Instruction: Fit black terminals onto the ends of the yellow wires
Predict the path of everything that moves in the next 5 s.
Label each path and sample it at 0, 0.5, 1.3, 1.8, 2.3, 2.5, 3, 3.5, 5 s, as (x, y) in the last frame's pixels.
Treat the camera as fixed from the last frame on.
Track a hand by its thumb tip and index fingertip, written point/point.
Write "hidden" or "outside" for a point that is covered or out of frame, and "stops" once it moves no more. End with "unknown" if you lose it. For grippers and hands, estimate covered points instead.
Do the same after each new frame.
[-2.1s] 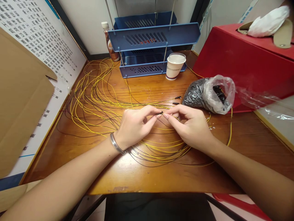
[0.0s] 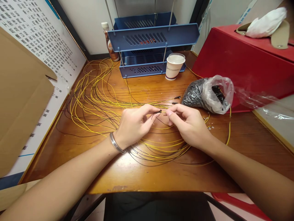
right hand: (166, 111)/(167, 121) (166, 109)/(170, 123) (166, 112)/(169, 120) (166, 113)/(167, 120) (165, 114)/(165, 116) (165, 114)/(164, 117) (164, 114)/(164, 117) (164, 115)/(164, 118) (166, 114)/(164, 115)

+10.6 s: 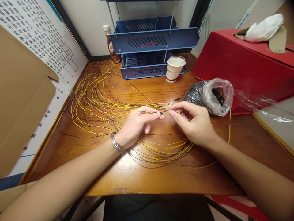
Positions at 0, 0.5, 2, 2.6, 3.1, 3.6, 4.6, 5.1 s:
right hand: (169, 113)/(168, 113) (170, 112)/(169, 114) (167, 116)/(164, 118) (172, 113)/(172, 116) (169, 114)/(168, 118) stops

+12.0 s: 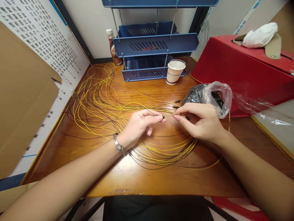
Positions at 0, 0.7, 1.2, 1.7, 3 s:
yellow and brown wire pair: (173, 115) (170, 116) (169, 116) (167, 119) (169, 116)
right hand: (176, 116)/(174, 119) (174, 117)/(172, 120) (173, 117)/(170, 119) (169, 120)/(168, 120) (171, 117)/(172, 120)

